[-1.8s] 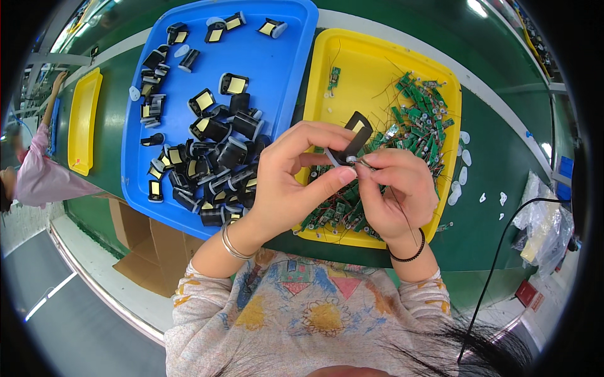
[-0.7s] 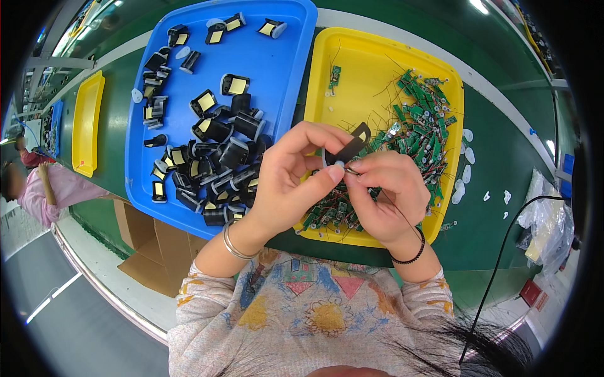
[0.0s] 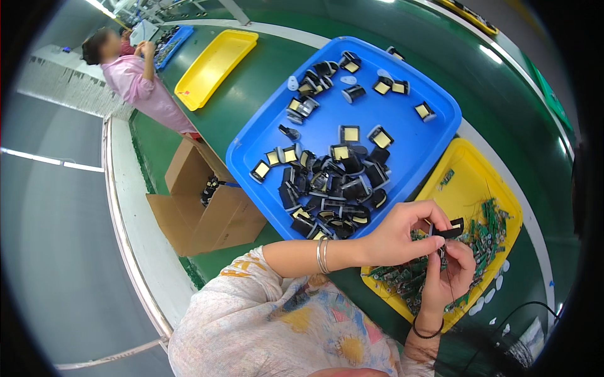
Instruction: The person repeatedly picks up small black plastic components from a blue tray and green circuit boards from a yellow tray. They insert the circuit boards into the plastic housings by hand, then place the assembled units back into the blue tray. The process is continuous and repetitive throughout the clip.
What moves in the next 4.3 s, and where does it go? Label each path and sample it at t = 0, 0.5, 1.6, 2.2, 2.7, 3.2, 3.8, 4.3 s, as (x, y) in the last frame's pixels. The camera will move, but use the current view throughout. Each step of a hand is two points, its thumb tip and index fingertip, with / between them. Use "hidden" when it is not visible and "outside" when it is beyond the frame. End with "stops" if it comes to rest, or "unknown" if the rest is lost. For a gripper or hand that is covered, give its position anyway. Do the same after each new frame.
black plastic housing with grey cap: (447, 230) (451, 222) (434, 225) (443, 224) (455, 232) stops
green circuit board with wires: (442, 253) (453, 243) (439, 253) (442, 236) (449, 247) (450, 245) (443, 243) (445, 241)
left hand: (439, 244)/(442, 232) (443, 237)/(443, 225) (427, 244)/(433, 225) (431, 238)/(442, 219) (437, 238)/(450, 213) stops
right hand: (431, 256)/(451, 249) (451, 249)/(464, 232) (433, 243)/(439, 233) (437, 244)/(444, 236) (448, 246)/(453, 241) (450, 244)/(455, 238) (445, 241)/(444, 237) (444, 240)/(443, 236)

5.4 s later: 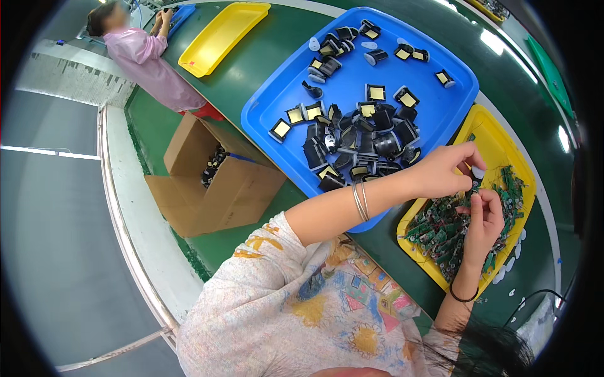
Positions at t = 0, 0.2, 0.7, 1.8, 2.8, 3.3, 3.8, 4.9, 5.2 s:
black plastic housing with grey cap: (476, 178) (477, 176) (490, 126) (515, 102) (515, 102) hidden hidden hidden hidden
green circuit board with wires: (475, 189) (481, 172) (491, 137) (505, 104) hidden hidden hidden hidden hidden
black plastic housing with grey cap: hidden hidden hidden (439, 113) (481, 178) (481, 181) (482, 182) (474, 178) (469, 175)
green circuit board with wires: (471, 139) (471, 139) (471, 139) (469, 150) (493, 201) (495, 212) (490, 207) (486, 191) (486, 189)
left hand: (469, 187)/(477, 170) (477, 190)/(481, 167) (448, 147)/(447, 97) (443, 126)/(441, 108) (470, 198)/(475, 179) (469, 201)/(476, 182) (472, 198)/(475, 183) (466, 189)/(474, 162) (467, 176)/(474, 157)
right hand: (476, 195)/(473, 195) (477, 192)/(474, 190) (493, 147)/(496, 140) (470, 156)/(475, 147) (480, 199)/(483, 199) (478, 202)/(484, 204) (473, 203)/(478, 201) (477, 200)/(479, 190) (477, 202)/(479, 191)

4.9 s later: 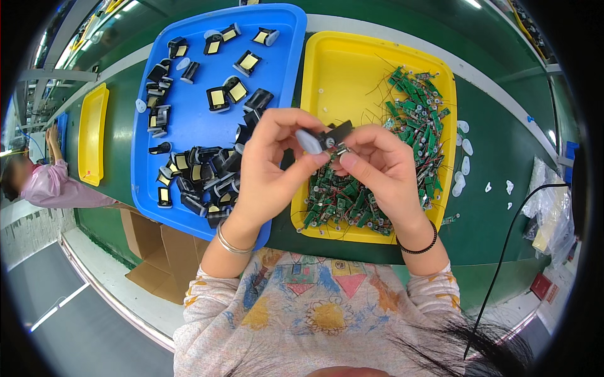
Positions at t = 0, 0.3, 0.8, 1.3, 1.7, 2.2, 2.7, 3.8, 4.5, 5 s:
black plastic housing with grey cap: (326, 138) (318, 136) (326, 138) (324, 139) (318, 134) (309, 139) (303, 145) (298, 50) (264, 8) (264, 8)
green circuit board with wires: (341, 151) (340, 149) (347, 146) (345, 155) (335, 156) (331, 160) (328, 165) (343, 58) hidden hidden
black plastic housing with grey cap: (236, 90) (236, 90) (236, 90) (236, 90) (236, 90) (236, 90) (236, 90) (236, 90) (236, 90) (238, 73)
left hand: (323, 156)/(312, 122) (313, 144)/(317, 109) (331, 152)/(335, 115) (331, 158)/(332, 113) (334, 161)/(335, 108) (320, 167)/(335, 112) (313, 165)/(337, 113) (285, 114)/(260, 76) (254, 90)/(236, 79) (248, 81)/(246, 75)
right hand: (345, 160)/(343, 145) (346, 161)/(344, 146) (351, 154)/(353, 139) (349, 160)/(351, 148) (338, 164)/(346, 160) (335, 167)/(344, 165) (331, 171)/(340, 167) (354, 67)/(351, 58) (344, 179)/(336, 146) (359, 125)/(358, 118)

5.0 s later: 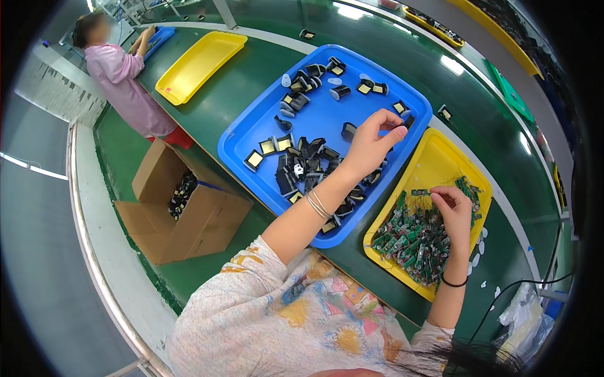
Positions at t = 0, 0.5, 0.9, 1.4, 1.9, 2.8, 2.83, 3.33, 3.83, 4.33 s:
black plastic housing with grey cap: (406, 123) (412, 141) (419, 151) (431, 175) (434, 179) (434, 181) (434, 181) (434, 182) (434, 178) (431, 177)
green circuit board with wires: (420, 192) (418, 179) (410, 187) (446, 198) (443, 200) (433, 198) (433, 198) (430, 198) (432, 201) (432, 204)
left hand: (405, 131)/(401, 127) (406, 135)/(405, 140) (410, 159)/(413, 150) (421, 186)/(421, 178) (424, 195)/(426, 183) (423, 199)/(425, 184) (423, 198)/(425, 184) (423, 197)/(426, 186) (424, 191)/(426, 182) (420, 188)/(423, 179)
right hand: (433, 198)/(434, 194) (421, 185)/(426, 169) (412, 196)/(421, 187) (442, 200)/(445, 193) (436, 202)/(443, 185) (433, 207)/(438, 199) (434, 207)/(437, 198) (432, 209)/(434, 200) (427, 208)/(439, 192) (425, 206)/(433, 194)

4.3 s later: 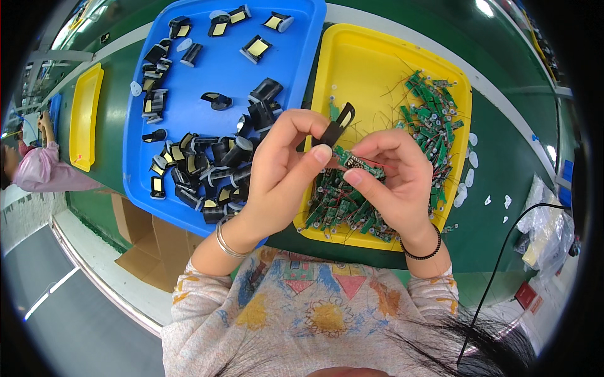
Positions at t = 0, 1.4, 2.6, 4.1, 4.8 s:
black plastic housing with grey cap: (335, 128) (347, 150) (283, 202) outside outside
green circuit board with wires: (359, 164) (355, 156) (344, 162) (383, 7) hidden
left hand: (326, 151)/(327, 131) (347, 165)/(332, 117) (339, 167)/(337, 122) (295, 132)/(279, 94) (261, 110)/(254, 92)
right hand: (348, 172)/(356, 146) (358, 158)/(362, 144) (342, 168)/(350, 164) (388, 11)/(390, 9) (358, 168)/(351, 140)

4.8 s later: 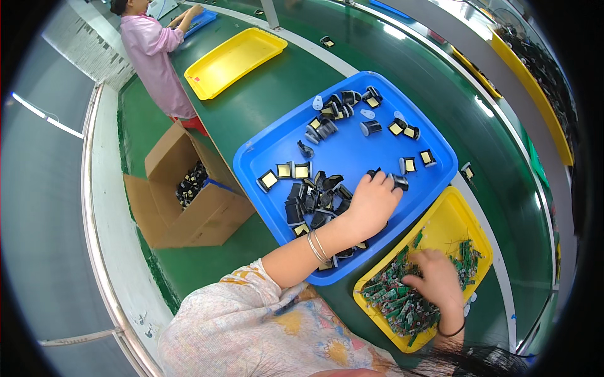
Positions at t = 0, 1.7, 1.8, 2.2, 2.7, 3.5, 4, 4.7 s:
black plastic housing with grey cap: hidden (421, 217) (421, 217) (429, 256) stops
green circuit board with wires: hidden (415, 236) (418, 237) (442, 255) (435, 273) (432, 279) (428, 279) hidden
left hand: (387, 203)/(395, 191) (417, 230)/(426, 204) (417, 232)/(425, 203) (421, 274)/(424, 258) (419, 264)/(429, 252) (419, 266)/(431, 255) (418, 265)/(428, 256) (425, 269)/(432, 259)
right hand: (410, 275)/(417, 256) (413, 243)/(419, 238) (416, 243)/(420, 239) (439, 260)/(436, 258) (426, 268)/(427, 268) (421, 270)/(426, 271) (418, 269)/(423, 270) (423, 268)/(427, 268)

